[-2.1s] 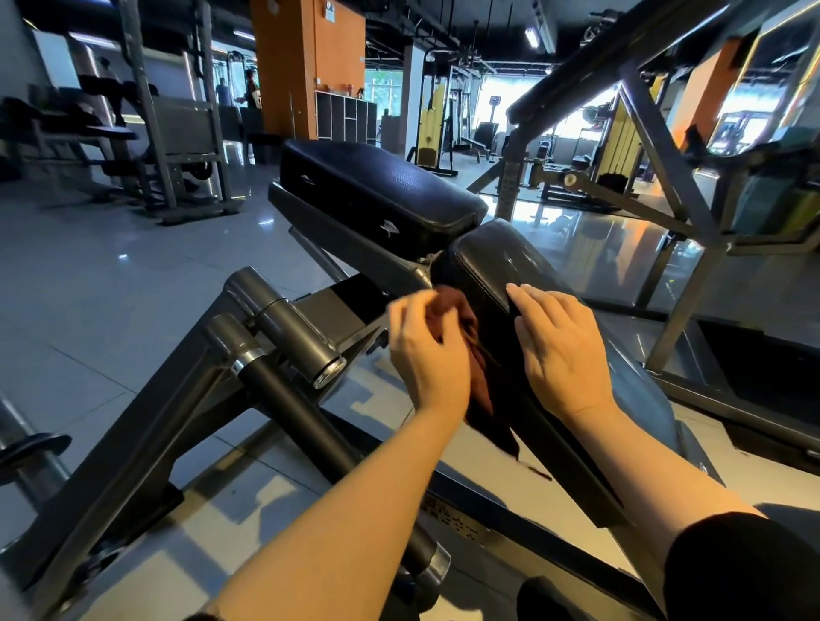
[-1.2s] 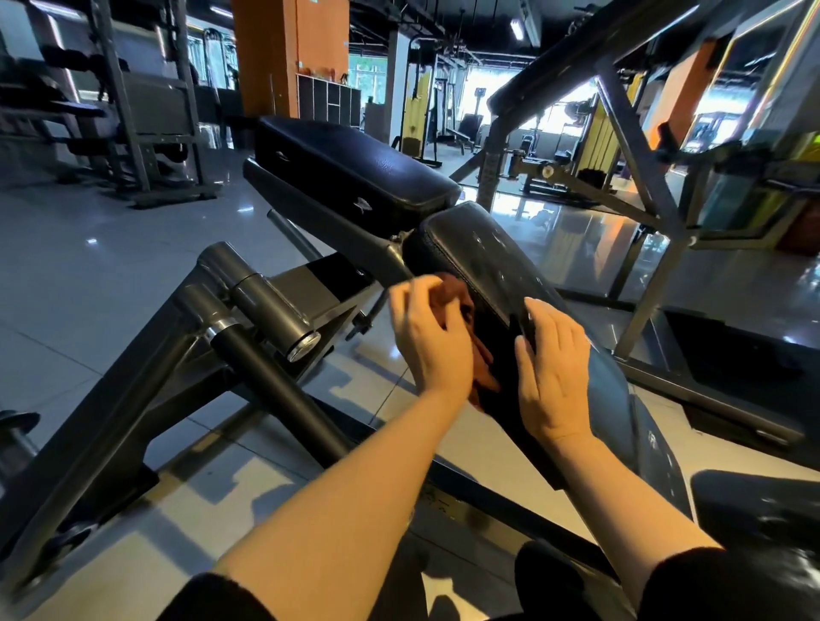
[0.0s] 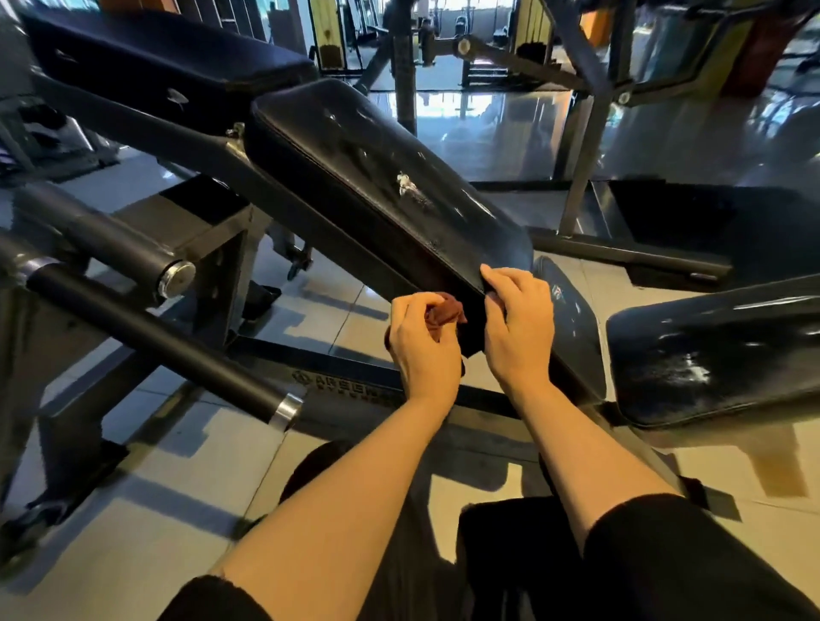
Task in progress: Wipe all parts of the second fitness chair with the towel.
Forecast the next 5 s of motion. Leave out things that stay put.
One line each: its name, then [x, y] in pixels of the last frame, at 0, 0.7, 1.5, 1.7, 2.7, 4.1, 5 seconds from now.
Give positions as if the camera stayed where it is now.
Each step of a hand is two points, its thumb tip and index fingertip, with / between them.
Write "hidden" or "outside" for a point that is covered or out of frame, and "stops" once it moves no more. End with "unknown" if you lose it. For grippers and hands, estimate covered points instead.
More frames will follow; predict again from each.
dark reddish-brown towel: [443, 314] [478, 312] [418, 271] [325, 173] [192, 154] [188, 84] [179, 201]
left hand: [444, 315]/[446, 298] [484, 316]/[486, 300] [347, 275]/[337, 226] [301, 238]/[284, 173] [131, 130]/[98, 34] [160, 167]/[130, 72] [116, 171]/[119, 124]
right hand: [493, 290]/[485, 267] [511, 332]/[502, 288] [428, 318]/[410, 272] [329, 228]/[317, 176] [173, 131]/[153, 85] [205, 135]/[170, 87] [184, 162]/[165, 130]

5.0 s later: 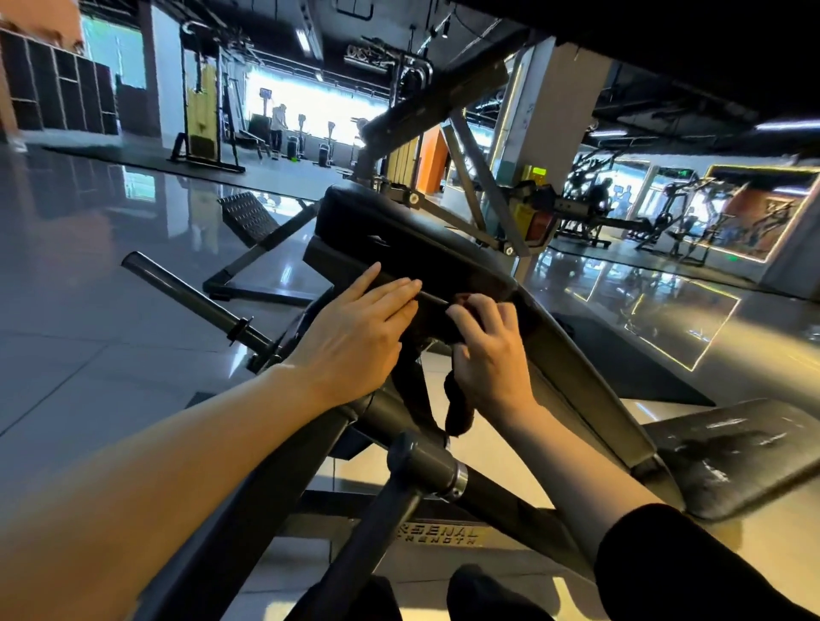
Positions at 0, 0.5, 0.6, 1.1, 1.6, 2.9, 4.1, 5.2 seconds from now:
dark reddish-brown towel: [459, 371] [404, 268] [392, 263] [375, 268] [368, 287] [419, 278] [480, 320] [548, 386]
left hand: [390, 339]/[406, 298] [345, 309]/[341, 244] [346, 317]/[340, 245] [340, 314]/[327, 245] [338, 312]/[329, 243] [337, 312]/[323, 244] [352, 313]/[394, 276] [489, 371]/[537, 338]
right hand: [469, 337]/[453, 309] [400, 278]/[394, 248] [394, 294]/[385, 266] [366, 275]/[367, 241] [366, 259]/[362, 227] [407, 302]/[393, 280] [477, 331]/[463, 293] [550, 390]/[539, 349]

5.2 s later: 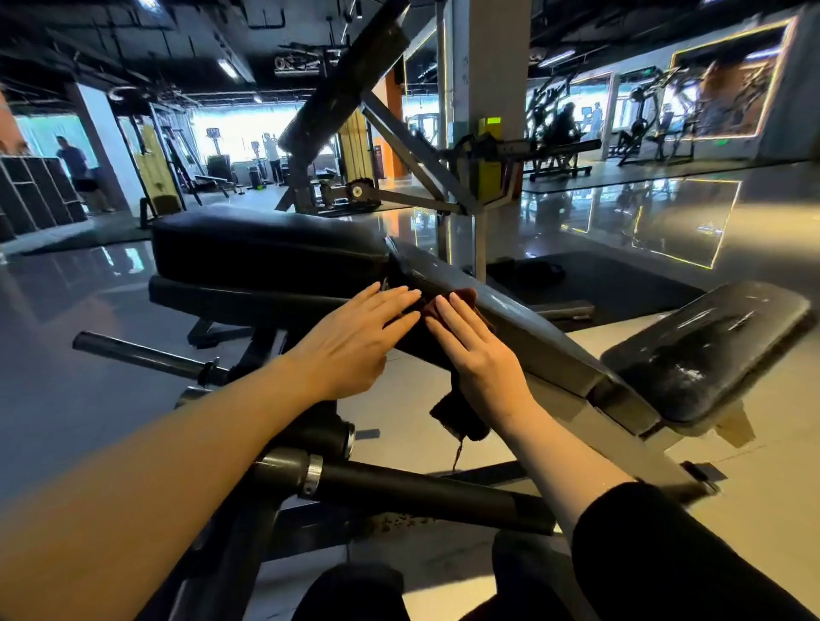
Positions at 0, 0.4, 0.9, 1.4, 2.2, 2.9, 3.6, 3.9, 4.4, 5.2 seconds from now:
dark reddish-brown towel: [456, 346] [498, 350] [535, 354] [577, 374] [629, 387] [490, 290] [487, 291] [454, 260] [425, 251] [421, 255]
left hand: [386, 350]/[422, 303] [426, 353]/[462, 309] [490, 381]/[515, 330] [560, 419]/[572, 361] [588, 432]/[590, 375] [512, 329]/[484, 313] [510, 330]/[484, 308] [463, 298]/[438, 279] [444, 298]/[426, 275] [442, 300]/[428, 277]
right hand: [462, 349]/[436, 313] [490, 366]/[466, 318] [550, 398]/[524, 350] [601, 424]/[573, 378] [641, 395]/[613, 373] [510, 307]/[480, 279] [496, 306]/[476, 282] [460, 277]/[429, 263] [440, 263]/[410, 251] [433, 260]/[407, 249]

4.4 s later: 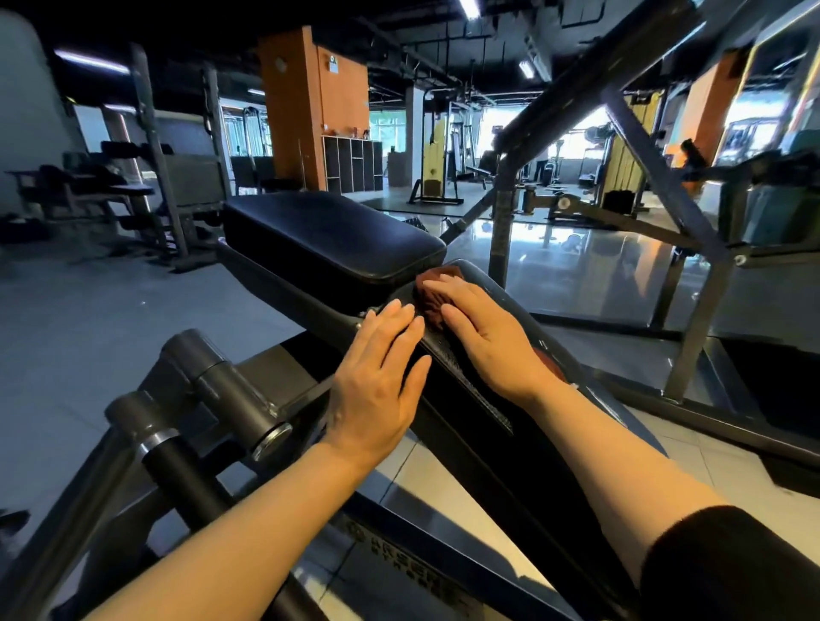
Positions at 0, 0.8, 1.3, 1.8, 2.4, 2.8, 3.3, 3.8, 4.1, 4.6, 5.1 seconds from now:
dark reddish-brown towel: [438, 287] [430, 290] [442, 280] [479, 286] [509, 309] [497, 294] [499, 298] [472, 279] [463, 270] [437, 275] [429, 281]
left hand: [422, 349]/[417, 315] [421, 352]/[418, 317] [439, 353]/[436, 326] [461, 331]/[457, 317] [481, 338]/[473, 322] [481, 337]/[475, 323] [477, 342]/[472, 320] [429, 337]/[419, 303] [431, 341]/[426, 311] [430, 338]/[429, 313] [428, 346]/[428, 317]
right hand: [446, 307]/[425, 281] [440, 301]/[420, 278] [451, 288]/[432, 268] [482, 293]/[466, 275] [509, 321]/[494, 299] [500, 303]/[485, 285] [499, 305]/[488, 286] [463, 293]/[451, 277] [465, 282]/[452, 266] [437, 295]/[423, 274] [428, 299]/[411, 278]

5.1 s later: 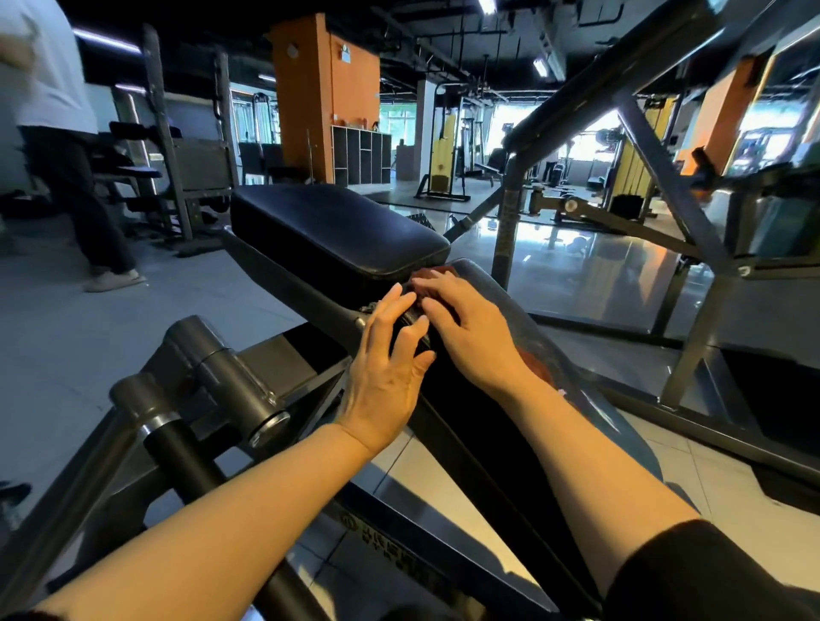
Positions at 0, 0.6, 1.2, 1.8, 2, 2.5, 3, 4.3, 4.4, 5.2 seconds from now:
dark reddish-brown towel: [430, 280] [456, 292] [438, 284] [496, 280] [464, 266] [470, 263] [469, 265] [516, 374] [527, 384] [498, 368]
left hand: [426, 344]/[427, 315] [442, 363]/[401, 310] [444, 363]/[419, 317] [469, 355]/[463, 330] [468, 354]/[460, 331] [465, 355]/[459, 335] [470, 357]/[458, 334] [485, 424]/[475, 383] [488, 426]/[475, 387] [473, 411]/[461, 370]
right hand: [428, 298]/[413, 276] [452, 308]/[437, 284] [429, 315]/[409, 288] [490, 297]/[480, 277] [457, 290]/[445, 268] [464, 279]/[450, 260] [461, 284]/[451, 266] [516, 406]/[512, 342] [543, 429]/[526, 361] [503, 390]/[495, 330]

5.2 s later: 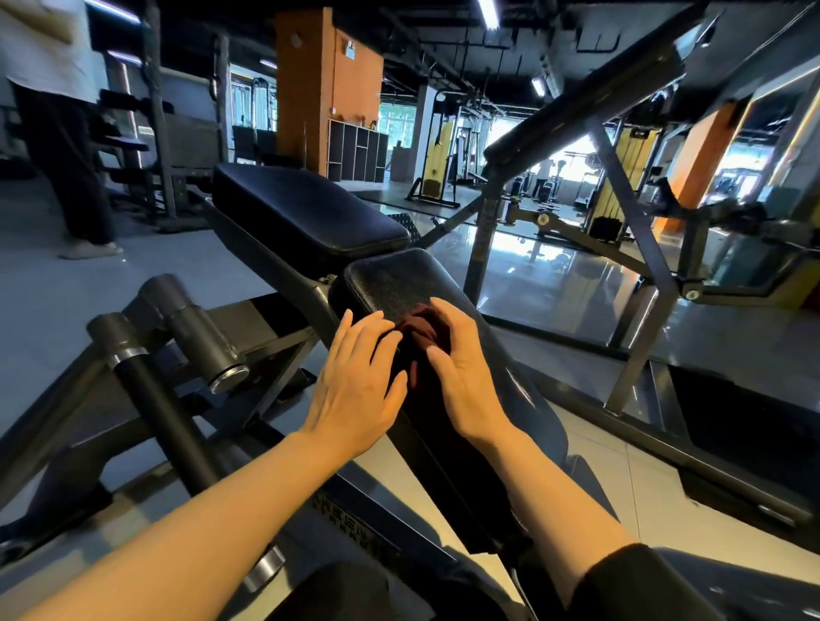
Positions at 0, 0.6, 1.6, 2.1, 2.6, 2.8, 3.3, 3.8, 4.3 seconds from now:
dark reddish-brown towel: [423, 333] [429, 288] [410, 263] [440, 266] [462, 308] [460, 316] [422, 284] [402, 268] [530, 371]
left hand: [400, 368]/[395, 335] [374, 332]/[368, 301] [402, 318]/[401, 312] [423, 327]/[419, 322] [428, 353]/[423, 342] [411, 347]/[405, 329] [378, 328]/[370, 300] [399, 326]/[398, 308] [455, 386]/[454, 380]
right hand: [426, 351]/[424, 302] [421, 300]/[407, 277] [409, 289]/[389, 265] [435, 282]/[421, 261] [452, 328]/[441, 302] [457, 335]/[442, 307] [413, 305]/[399, 277] [398, 295]/[383, 266] [524, 389]/[511, 363]

